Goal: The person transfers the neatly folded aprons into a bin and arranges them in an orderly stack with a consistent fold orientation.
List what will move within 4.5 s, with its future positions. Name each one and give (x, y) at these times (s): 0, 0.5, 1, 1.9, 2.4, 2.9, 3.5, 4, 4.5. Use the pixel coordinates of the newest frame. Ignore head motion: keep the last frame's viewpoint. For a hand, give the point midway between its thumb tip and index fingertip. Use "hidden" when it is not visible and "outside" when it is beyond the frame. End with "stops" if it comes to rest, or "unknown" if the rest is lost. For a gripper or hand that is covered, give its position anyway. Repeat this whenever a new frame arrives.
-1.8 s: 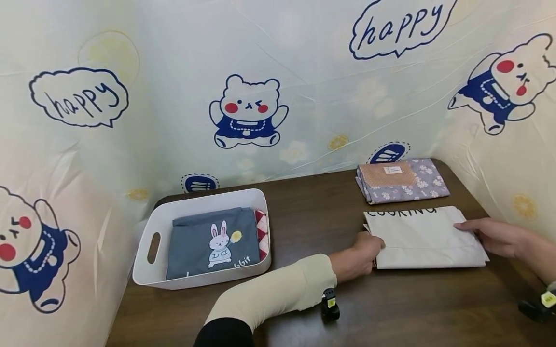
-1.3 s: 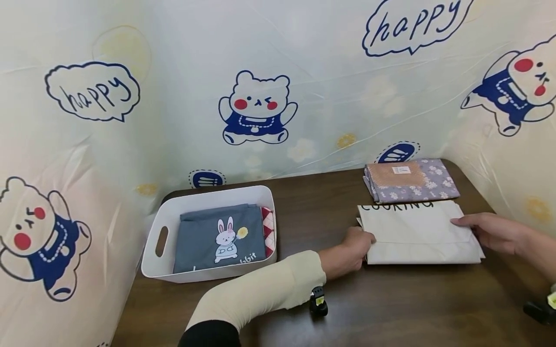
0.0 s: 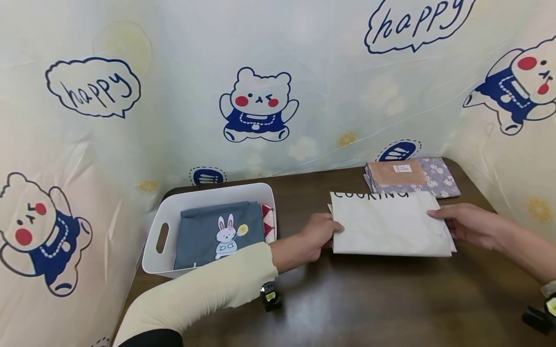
white apron with COOKING lettering: (390, 224) (365, 216) (346, 211) (312, 208) (298, 208) (284, 209) (261, 212) (249, 214) (232, 216)
left hand: (336, 227) (307, 219) (286, 217) (251, 212) (239, 212) (224, 215) (201, 213) (188, 216) (171, 219)
right hand: (417, 216) (397, 204) (381, 197) (351, 196) (339, 195) (325, 198) (305, 201) (291, 203) (276, 205)

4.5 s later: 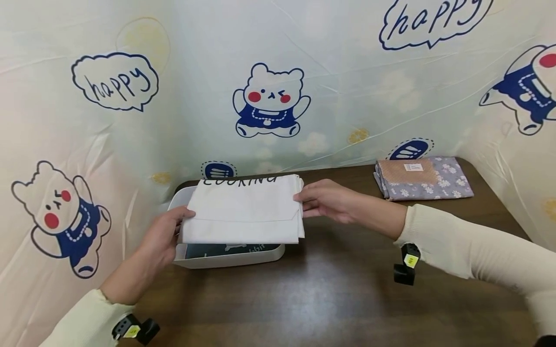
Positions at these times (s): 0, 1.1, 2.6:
white apron with COOKING lettering: (243, 209) (218, 212) (231, 226)
left hand: (185, 211) (152, 214) unknown
right hand: (286, 199) (255, 200) (261, 198)

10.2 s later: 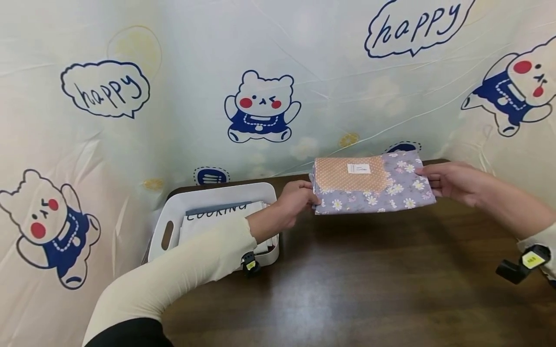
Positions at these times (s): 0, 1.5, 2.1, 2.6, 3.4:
purple floral apron with orange pocket: (372, 184) (317, 193) (293, 198) (270, 202) (232, 209)
left hand: (312, 194) (256, 205) (234, 211) (212, 214) (177, 225)
right hand: (408, 172) (351, 184) (329, 188) (308, 193) (270, 199)

